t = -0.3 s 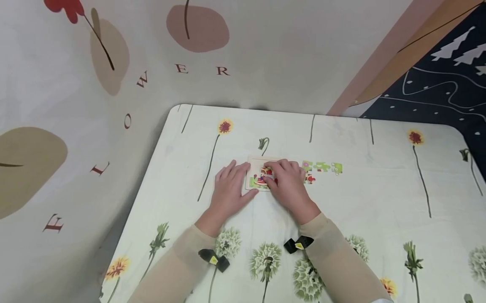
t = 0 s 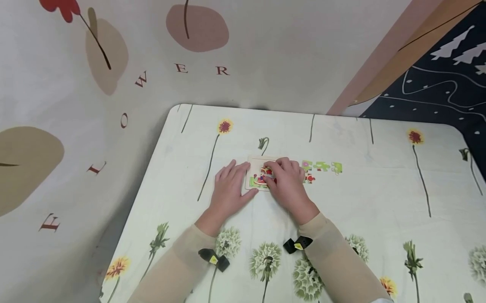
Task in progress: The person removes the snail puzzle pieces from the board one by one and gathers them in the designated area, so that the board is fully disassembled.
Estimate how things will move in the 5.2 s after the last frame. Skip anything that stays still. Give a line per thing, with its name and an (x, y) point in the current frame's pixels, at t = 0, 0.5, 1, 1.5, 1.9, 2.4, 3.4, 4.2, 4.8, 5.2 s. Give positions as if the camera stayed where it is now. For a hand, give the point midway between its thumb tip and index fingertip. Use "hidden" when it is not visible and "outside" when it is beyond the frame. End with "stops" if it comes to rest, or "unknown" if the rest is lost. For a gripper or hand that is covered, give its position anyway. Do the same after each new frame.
red and white snail puzzle center piece: (266, 172) (265, 172) (265, 171) (265, 171) (270, 174) (295, 177) (324, 180) stops
right hand: (258, 171) (258, 171) (258, 171) (260, 170) (267, 173) (292, 175) (323, 178) (324, 177) (313, 177) (277, 173)

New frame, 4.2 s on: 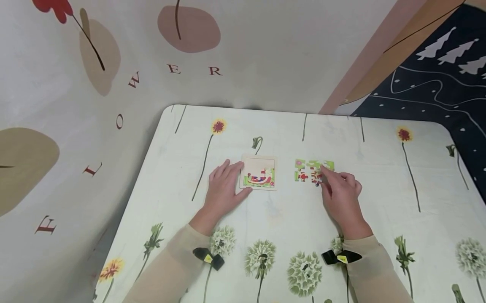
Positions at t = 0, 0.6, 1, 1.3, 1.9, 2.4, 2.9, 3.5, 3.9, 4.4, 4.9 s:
green and red puzzle edge piece: (269, 173) (269, 173) (269, 173) (267, 173) (266, 172) (267, 172) (267, 173) (268, 172) (267, 171) (274, 173) (307, 173)
right hand: (316, 176) (306, 175) (270, 172) (260, 172) (259, 172) (259, 174) (259, 173) (259, 173) (259, 171) (270, 171) (303, 173)

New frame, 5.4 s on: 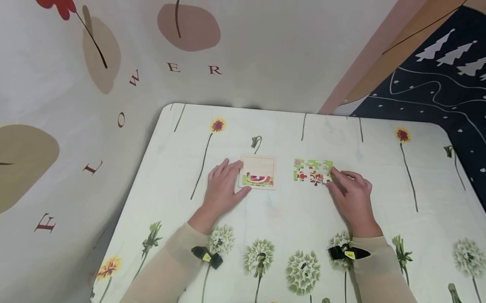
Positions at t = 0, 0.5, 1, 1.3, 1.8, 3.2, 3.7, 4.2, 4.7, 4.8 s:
right hand: (324, 177) (326, 178) (328, 179) (331, 179) (322, 178) (246, 178) (240, 178) stops

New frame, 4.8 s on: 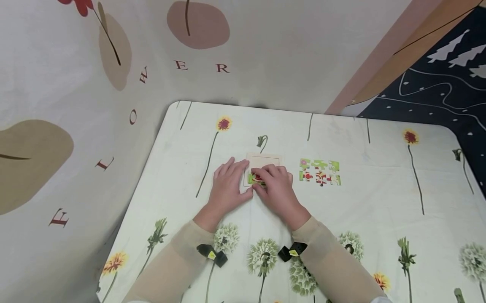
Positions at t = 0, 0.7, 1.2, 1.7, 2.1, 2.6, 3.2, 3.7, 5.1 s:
green puzzle corner piece: (253, 178) (254, 178) (261, 179) (275, 180) (290, 183) (303, 187) (307, 190) (307, 190) hidden
right hand: (245, 178) (247, 176) (253, 177) (268, 180) (283, 184) (295, 188) (301, 191) (300, 191) (262, 179)

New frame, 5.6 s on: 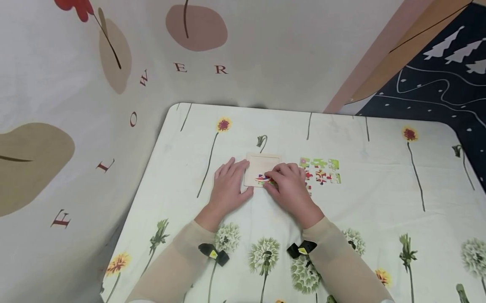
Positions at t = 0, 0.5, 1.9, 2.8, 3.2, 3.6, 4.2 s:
red and purple striped puzzle piece: (264, 179) (264, 179) (288, 178) (322, 188) stops
right hand: (258, 180) (258, 181) (284, 179) (320, 192) (320, 192) (321, 191) (305, 184)

